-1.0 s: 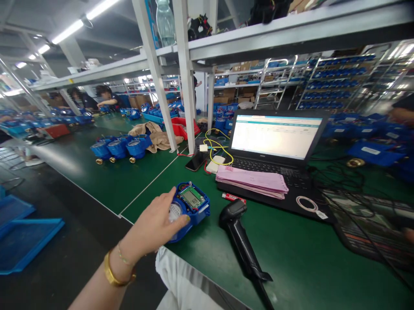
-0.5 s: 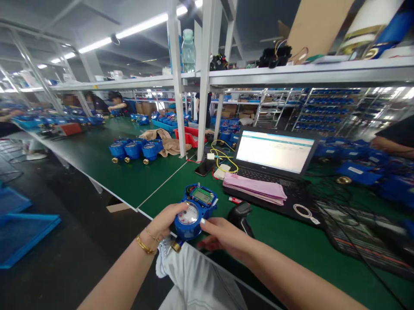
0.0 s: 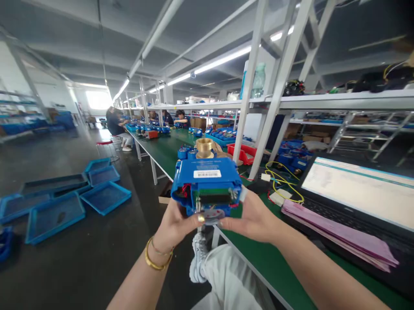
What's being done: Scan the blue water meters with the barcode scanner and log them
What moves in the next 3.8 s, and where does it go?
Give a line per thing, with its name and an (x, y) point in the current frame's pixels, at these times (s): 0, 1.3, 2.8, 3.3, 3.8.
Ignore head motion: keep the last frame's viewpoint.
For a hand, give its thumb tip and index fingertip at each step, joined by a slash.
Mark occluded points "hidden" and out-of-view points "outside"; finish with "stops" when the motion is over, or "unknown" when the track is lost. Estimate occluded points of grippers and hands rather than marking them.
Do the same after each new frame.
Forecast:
blue water meter with exposed circuit board: (207, 183) (209, 182) hidden hidden outside
left hand: (207, 224)/(197, 188) (211, 190)/(196, 173) unknown
right hand: (217, 231)/(213, 190) (221, 213)/(209, 189) unknown

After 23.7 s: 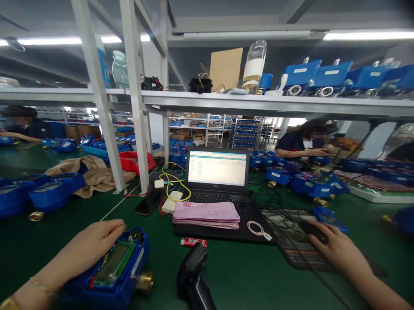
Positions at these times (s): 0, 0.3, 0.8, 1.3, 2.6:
black handheld barcode scanner: (195, 277) (195, 277) (195, 277) (195, 277) (187, 282)
black computer mouse: (314, 231) (313, 231) (313, 231) (310, 231) (343, 261)
right hand: (309, 232)/(307, 221) (309, 233)/(307, 222) (309, 232)/(307, 222) (304, 229)/(305, 221) outside

